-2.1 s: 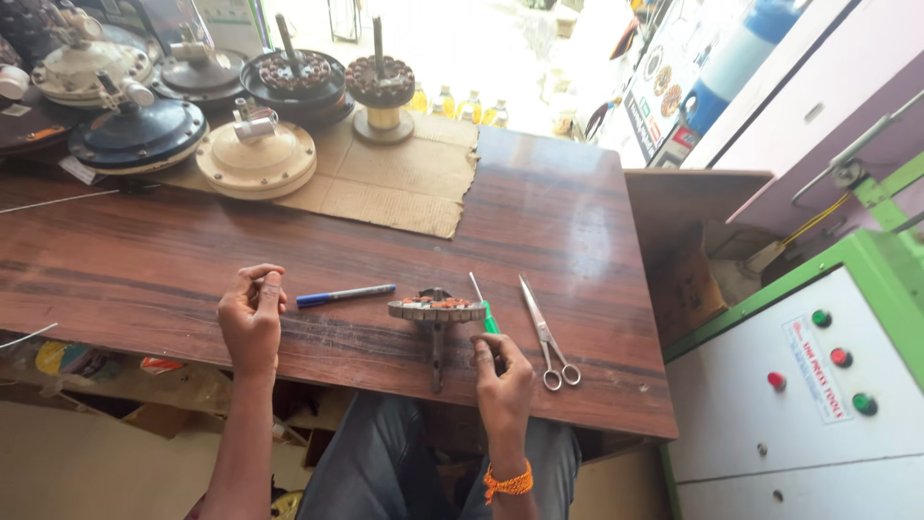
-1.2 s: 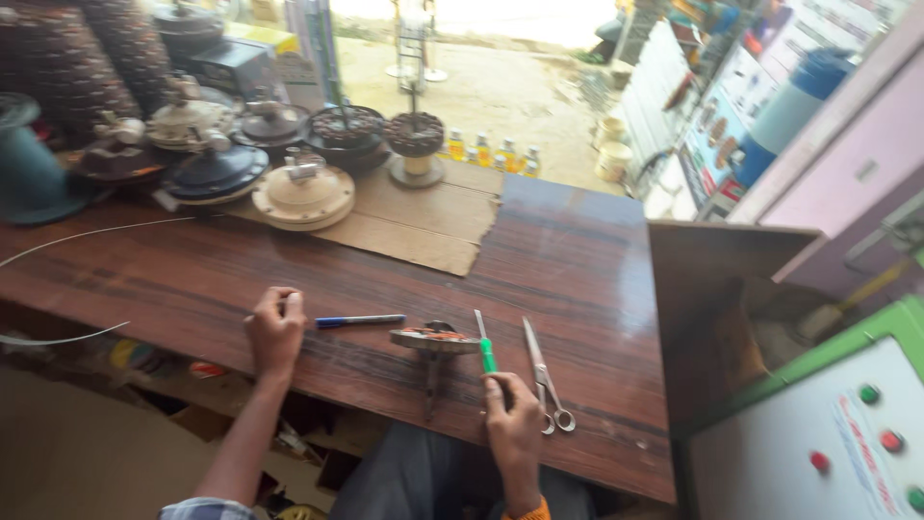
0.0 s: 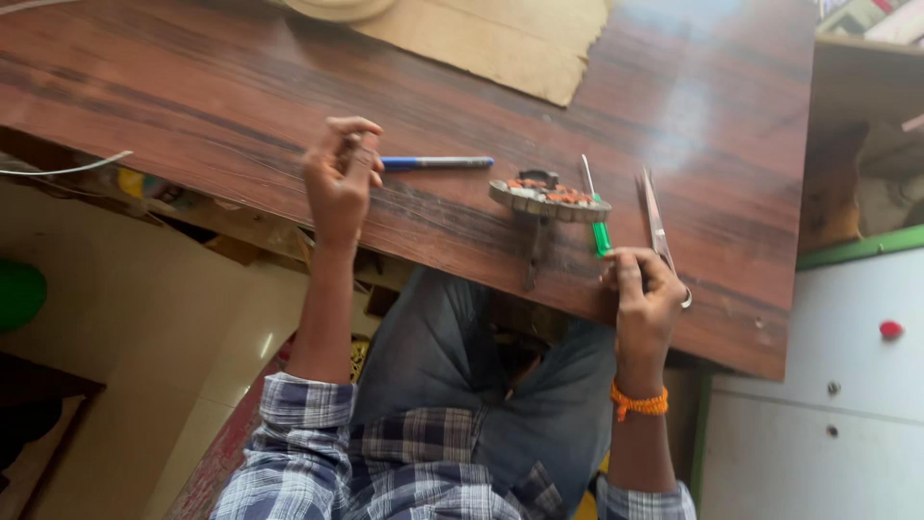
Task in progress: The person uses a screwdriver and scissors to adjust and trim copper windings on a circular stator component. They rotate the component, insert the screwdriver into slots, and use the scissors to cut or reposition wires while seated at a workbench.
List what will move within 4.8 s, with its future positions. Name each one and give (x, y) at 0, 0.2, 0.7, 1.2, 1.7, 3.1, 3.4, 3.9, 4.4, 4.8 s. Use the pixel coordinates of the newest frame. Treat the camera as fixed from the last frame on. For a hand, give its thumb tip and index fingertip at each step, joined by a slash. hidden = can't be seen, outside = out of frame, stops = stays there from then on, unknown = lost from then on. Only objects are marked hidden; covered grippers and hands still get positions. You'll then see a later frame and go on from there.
circular stator with copper windings and shaft: (549, 201) (549, 201) (566, 203) (567, 198) (572, 195) (557, 198) stops
left hand: (372, 133)/(375, 130) (376, 141)/(383, 138) (524, 225)/(520, 191) (553, 235)/(572, 175) (560, 208)/(575, 174) (548, 212)/(557, 183) (544, 228)/(558, 188) (526, 193)/(528, 173) (520, 171)/(520, 169) (525, 219)/(549, 174)
right hand: (626, 255)/(610, 260) (635, 235)/(619, 239) (537, 239)/(552, 220) (541, 236)/(553, 221) (607, 241)/(596, 243) (629, 264)/(605, 272) (652, 276)/(627, 282) (723, 327)/(738, 329) (587, 283)/(585, 267) (562, 285)/(565, 266)

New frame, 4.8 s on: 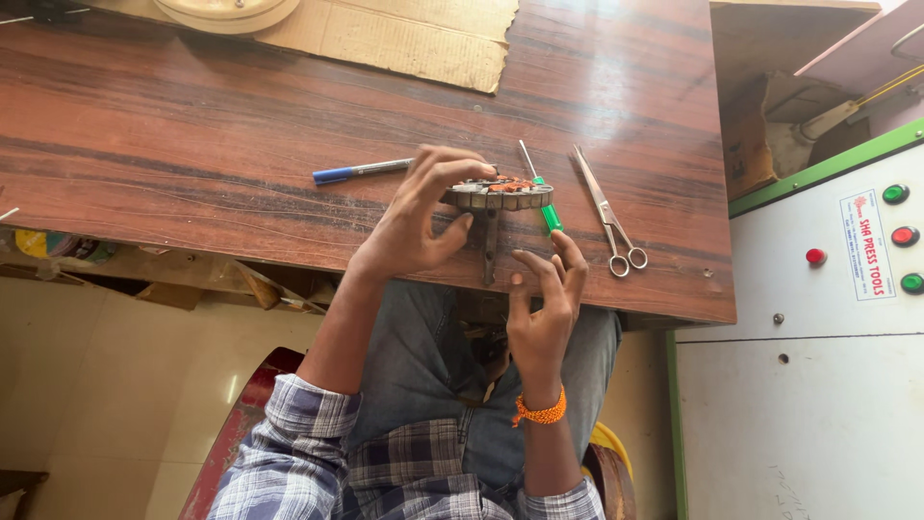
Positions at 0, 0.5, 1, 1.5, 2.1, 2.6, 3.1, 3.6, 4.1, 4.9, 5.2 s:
left hand: (471, 218)/(486, 170) (461, 224)/(448, 145) (449, 212)/(404, 117) (415, 201)/(355, 104) (431, 201)/(368, 100) (427, 193)/(357, 89) (417, 191)/(347, 83) (427, 208)/(369, 98) (492, 273)/(496, 169) (494, 224)/(492, 169) (502, 234)/(504, 182)
right hand: (519, 276)/(519, 257) (578, 350)/(590, 349) (623, 313)/(587, 323) (448, 335)/(456, 315) (478, 330)/(477, 320) (388, 401)/(384, 399) (410, 397)/(418, 397) (565, 258)/(551, 260) (498, 242)/(500, 229) (526, 240)/(520, 237) (529, 254)/(519, 249)

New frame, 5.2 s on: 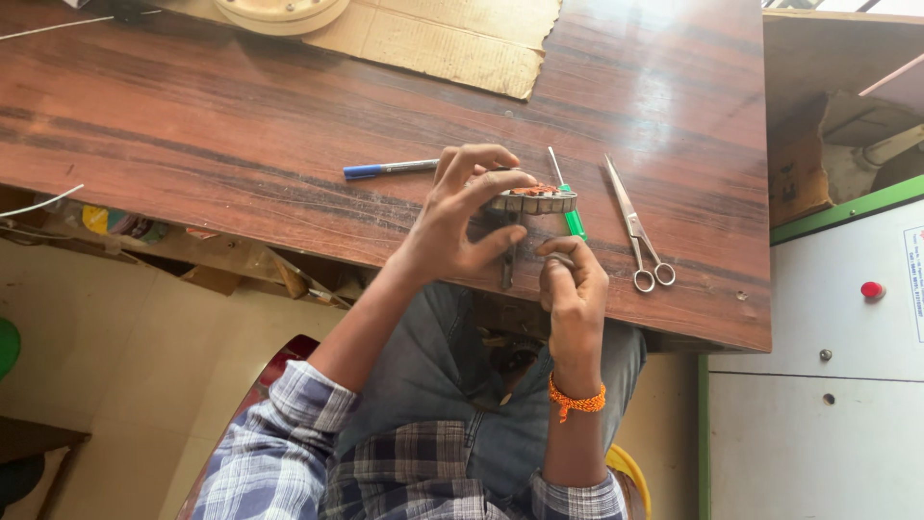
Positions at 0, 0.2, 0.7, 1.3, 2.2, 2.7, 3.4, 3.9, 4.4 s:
left hand: (524, 234)/(528, 181) (529, 220)/(530, 183) (515, 217)/(520, 185) (510, 216)/(523, 188) (528, 222)/(533, 183) (540, 220)/(538, 174) (535, 222)/(533, 193) (536, 223)/(533, 191) (550, 175)/(548, 150)
right hand: (552, 258)/(543, 252) (541, 254)/(535, 250) (572, 244)/(563, 233) (575, 247)/(550, 260) (555, 251)/(550, 250) (563, 275)/(551, 272) (586, 259)/(578, 228) (595, 203)/(568, 167) (548, 141)/(527, 116)

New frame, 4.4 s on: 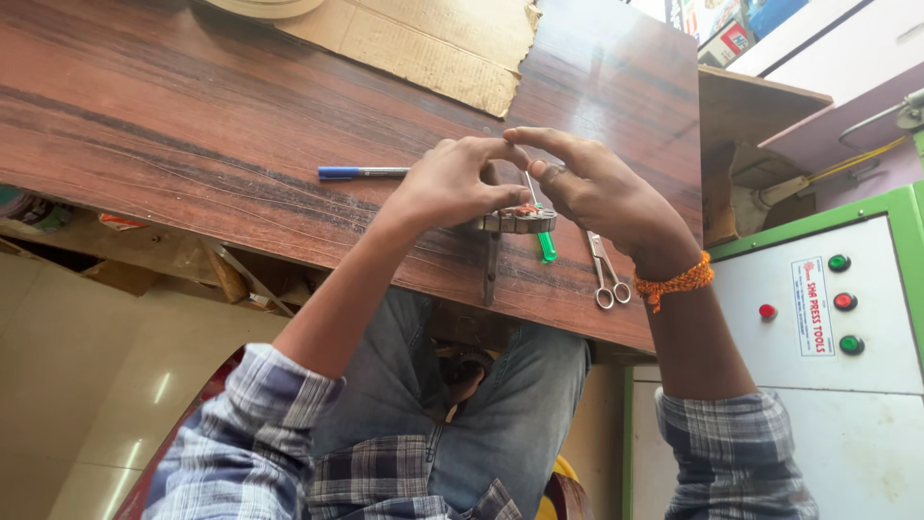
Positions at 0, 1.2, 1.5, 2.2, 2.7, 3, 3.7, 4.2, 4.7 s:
left hand: (524, 196)/(521, 172) (494, 206)/(512, 198) (487, 202)/(508, 202) (504, 247)/(514, 179) (471, 251)/(472, 170) (428, 224)/(424, 212) (427, 264)/(429, 255) (490, 269)/(535, 246) (510, 261)/(518, 185)
right hand: (531, 165)/(509, 138) (505, 304)/(498, 295) (524, 317)/(506, 296) (555, 325)/(537, 304) (607, 338)/(620, 325) (604, 316)/(599, 310) (500, 269)/(507, 256) (483, 322)/(479, 320) (532, 296)/(537, 279)

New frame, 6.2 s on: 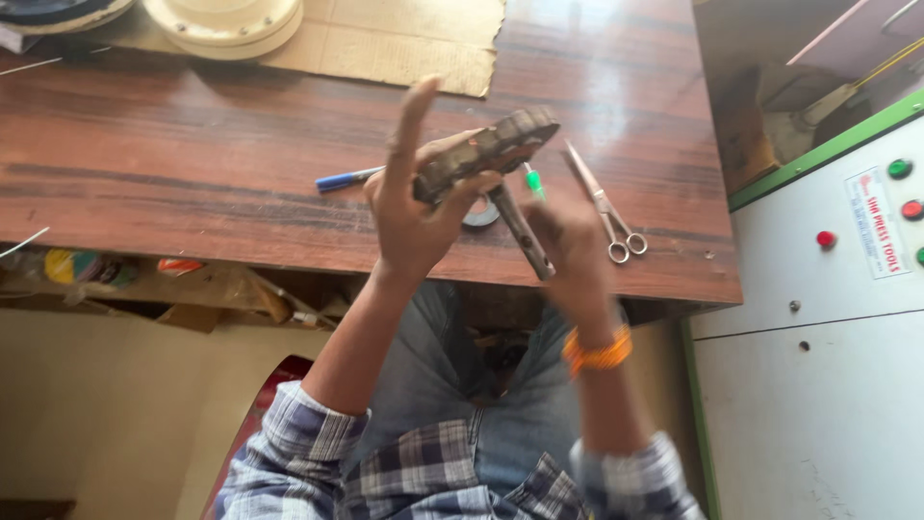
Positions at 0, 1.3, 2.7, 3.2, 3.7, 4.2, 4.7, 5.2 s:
circular stator with copper windings and shaft: (484, 155) hidden (503, 207) (500, 199) (486, 193) (495, 199) (489, 195) (485, 218)
right hand: (525, 221)/(530, 191) (587, 219)/(573, 226) (576, 230)/(566, 235) (557, 240)/(544, 239) (467, 247)/(473, 231) (496, 260)/(483, 261) (495, 263)/(481, 269) (492, 272)/(480, 278)

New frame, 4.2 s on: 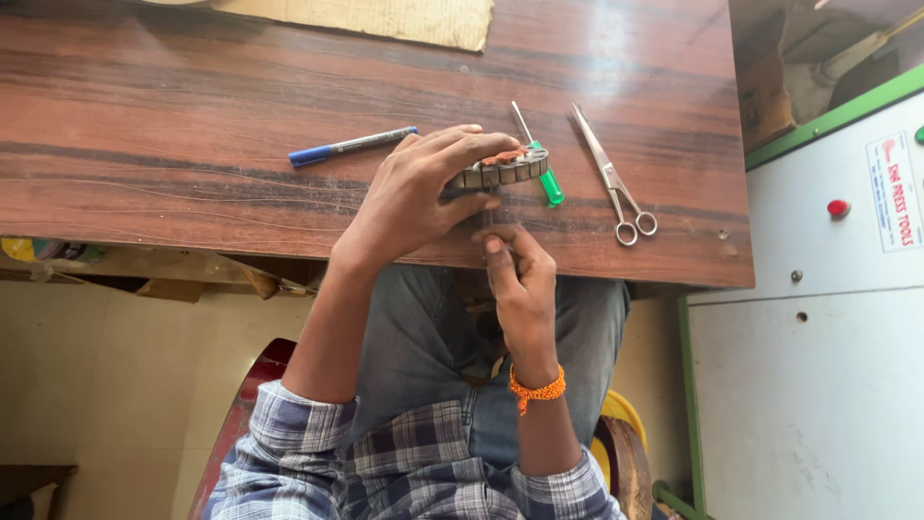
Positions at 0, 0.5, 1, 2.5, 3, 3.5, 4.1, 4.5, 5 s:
circular stator with copper windings and shaft: (491, 170) (484, 166) (480, 193) (476, 161) (479, 164) (483, 180) (495, 183) stops
left hand: (496, 210)/(510, 135) (462, 179)/(492, 141) (436, 209)/(487, 175) (471, 173)/(492, 133) (472, 180)/(480, 139) (469, 193)/(488, 161) (486, 200)/(489, 161) stops
right hand: (492, 237)/(478, 238) (491, 240)/(475, 246) (487, 250)/(474, 256) (469, 251)/(458, 250) (513, 252)/(498, 255) (553, 252)/(538, 264) (601, 247)/(574, 262) (574, 173)/(550, 194) (583, 191)/(555, 205)

